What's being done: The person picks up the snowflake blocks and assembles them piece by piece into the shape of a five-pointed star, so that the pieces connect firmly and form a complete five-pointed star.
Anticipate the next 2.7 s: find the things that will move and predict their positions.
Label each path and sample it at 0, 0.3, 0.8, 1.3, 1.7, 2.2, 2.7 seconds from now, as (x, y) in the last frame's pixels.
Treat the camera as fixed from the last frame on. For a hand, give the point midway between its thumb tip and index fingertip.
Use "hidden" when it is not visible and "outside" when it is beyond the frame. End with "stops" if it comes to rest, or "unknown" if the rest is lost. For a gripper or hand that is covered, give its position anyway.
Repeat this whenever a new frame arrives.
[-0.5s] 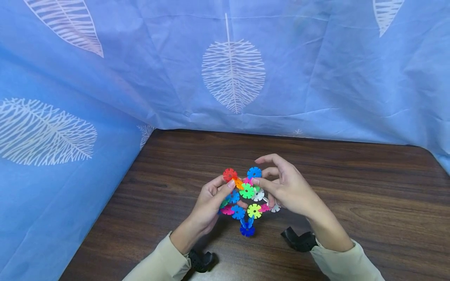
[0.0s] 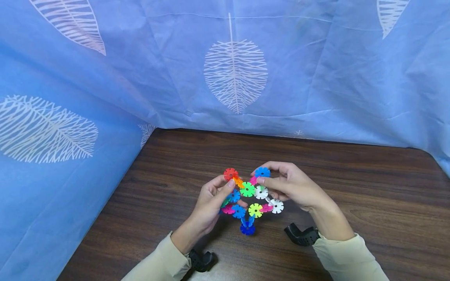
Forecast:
left hand: (244, 180) (238, 178) (244, 189) stops

